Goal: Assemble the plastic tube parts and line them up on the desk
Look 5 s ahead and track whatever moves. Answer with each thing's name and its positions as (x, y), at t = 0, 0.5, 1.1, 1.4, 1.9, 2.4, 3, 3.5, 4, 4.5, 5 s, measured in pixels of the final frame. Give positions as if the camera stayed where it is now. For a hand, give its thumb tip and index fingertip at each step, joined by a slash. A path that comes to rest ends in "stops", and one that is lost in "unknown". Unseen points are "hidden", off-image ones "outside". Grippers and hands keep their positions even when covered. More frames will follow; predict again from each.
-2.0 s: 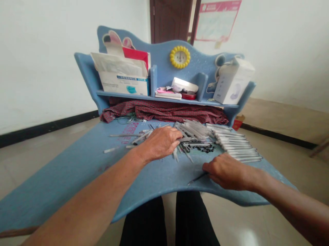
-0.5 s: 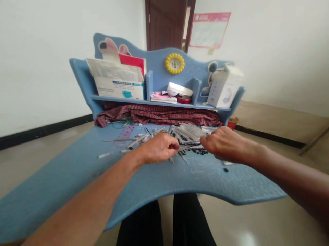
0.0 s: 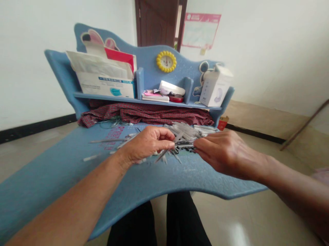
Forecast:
translucent pen barrel: (167, 150) (168, 148) (177, 147) (175, 148) (168, 154) (173, 149) (173, 148) (173, 148) (173, 146) (174, 150) (174, 148)
small black pen tip: (216, 166) (216, 164) (190, 139) (189, 140) (187, 143) (188, 144) (185, 146) hidden hidden hidden hidden
left hand: (176, 147)/(177, 146) (177, 146)/(176, 143) (177, 155)/(176, 153) (176, 155)/(176, 154) (175, 155)/(176, 153) (174, 153)/(174, 152) (172, 154)/(172, 152) (172, 153)/(172, 151) (172, 152)/(172, 150) (172, 157)/(173, 154) (171, 153)/(173, 153)
right hand: (200, 152)/(203, 155) (219, 165)/(218, 167) (192, 144)/(192, 144) (191, 145)/(190, 145) (189, 147)/(189, 146) (188, 149)/(187, 146) (186, 146)/(186, 151) (185, 142)/(188, 151) (184, 141)/(185, 147) (183, 146)/(188, 156) (180, 142)/(189, 156)

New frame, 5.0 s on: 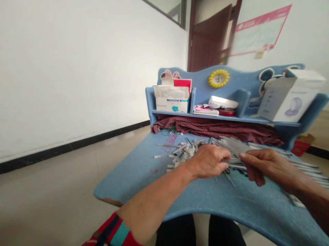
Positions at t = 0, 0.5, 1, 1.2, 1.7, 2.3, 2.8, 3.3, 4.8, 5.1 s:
translucent pen barrel: (230, 161) (224, 157) (223, 157) (223, 157) (223, 156) (224, 150) (226, 144) (226, 143) (217, 143) (218, 141)
small translucent pen cap: hidden hidden hidden hidden (200, 161) (203, 141) (206, 140) (206, 139) (205, 136) (208, 136)
left hand: (225, 165)/(228, 165) (219, 157)/(216, 155) (191, 163)/(196, 164) (195, 170)/(198, 170) (192, 165)/(196, 168) (206, 143)/(205, 140) (208, 137)/(203, 137) (208, 136)/(203, 136) (209, 134)/(202, 140) (211, 133)/(205, 140)
right hand: (239, 156)/(250, 175) (234, 153)/(239, 163) (237, 156)/(240, 163) (237, 155)/(241, 162) (239, 154)/(241, 161) (244, 151)/(246, 158) (245, 149)/(244, 154) (247, 147)/(246, 152) (232, 153)/(230, 160) (232, 150)/(228, 148)

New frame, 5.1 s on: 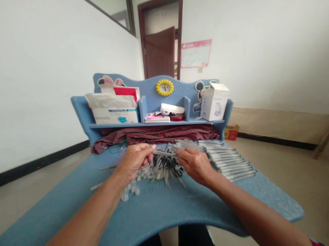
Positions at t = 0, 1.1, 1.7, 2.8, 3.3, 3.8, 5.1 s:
translucent pen barrel: hidden hidden hidden hidden hidden (159, 155) (156, 164)
thin black ink refill: hidden hidden hidden (169, 166) (177, 155) (180, 155) hidden
left hand: (157, 147)/(152, 157) (162, 155)/(161, 160) (162, 157)/(162, 161) (157, 157)/(159, 157) (148, 156)/(152, 155) (153, 160)/(157, 161) (165, 158)/(166, 155)

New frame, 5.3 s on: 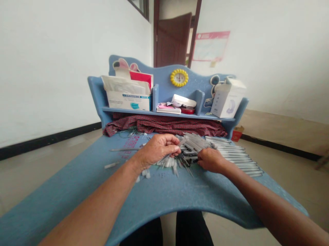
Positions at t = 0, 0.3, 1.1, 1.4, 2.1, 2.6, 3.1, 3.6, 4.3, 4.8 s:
translucent pen barrel: (174, 149) (180, 150) (186, 156) (186, 157) (186, 160) (186, 159) (185, 159) (186, 159) (187, 160) (180, 159)
small black pen tip: (199, 159) (192, 152) (195, 153) (195, 155) (194, 158) (194, 156) (194, 157) (193, 158) hidden hidden
left hand: (181, 149)/(181, 147) (181, 151)/(181, 149) (186, 161)/(186, 160) (185, 162)/(185, 161) (185, 163)/(185, 163) (184, 164)/(185, 163) (184, 164)/(185, 163) (182, 164)/(185, 163) (183, 164)/(185, 165) (155, 147)/(154, 149)
right hand: (200, 161)/(200, 163) (193, 154)/(195, 155) (196, 156)/(197, 155) (194, 158)/(196, 158) (194, 162)/(193, 161) (195, 158)/(193, 160) (194, 159)/(194, 162) (193, 159)/(194, 164) (191, 161)/(191, 163) (192, 158)/(196, 164)

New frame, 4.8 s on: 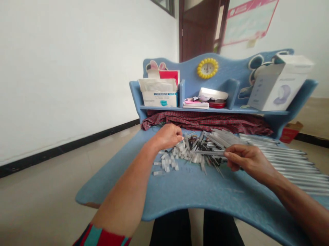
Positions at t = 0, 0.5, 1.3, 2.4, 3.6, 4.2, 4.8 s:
translucent pen barrel: (208, 153) (209, 155) (208, 157) (207, 156) (207, 155) (211, 142) (207, 145)
small translucent pen cap: hidden hidden hidden hidden (187, 151) (197, 133) (197, 140)
left hand: (183, 139)/(182, 141) (166, 149)/(168, 151) (175, 159)/(174, 159) (183, 168)/(180, 165) (188, 151)/(186, 149) (198, 131)/(194, 134) (197, 137)/(194, 140)
right hand: (223, 154)/(227, 161) (221, 158)/(227, 164) (221, 158)/(225, 165) (225, 158)/(226, 164) (229, 162)/(231, 166) (227, 154)/(226, 160) (221, 153)/(219, 155)

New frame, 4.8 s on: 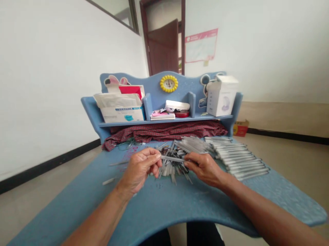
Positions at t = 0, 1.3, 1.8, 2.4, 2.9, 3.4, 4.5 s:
translucent pen barrel: (173, 159) (226, 145) hidden hidden hidden hidden hidden
translucent pen barrel: hidden hidden (193, 149) (168, 155) (152, 154) (148, 152) (146, 155)
thin black ink refill: hidden hidden hidden hidden hidden (180, 162) (170, 167)
left hand: (161, 155)/(159, 157) (162, 159)/(163, 158) (156, 154)/(157, 156) (164, 162)/(166, 163) (158, 156)/(157, 159) (153, 154)/(153, 157) (152, 153)/(150, 158)
right hand: (186, 164)/(185, 167) (233, 144)/(230, 145) (202, 156)/(207, 156) (182, 166)/(186, 172) (180, 165)/(186, 169) (188, 165)/(189, 170) (181, 173)/(184, 183)

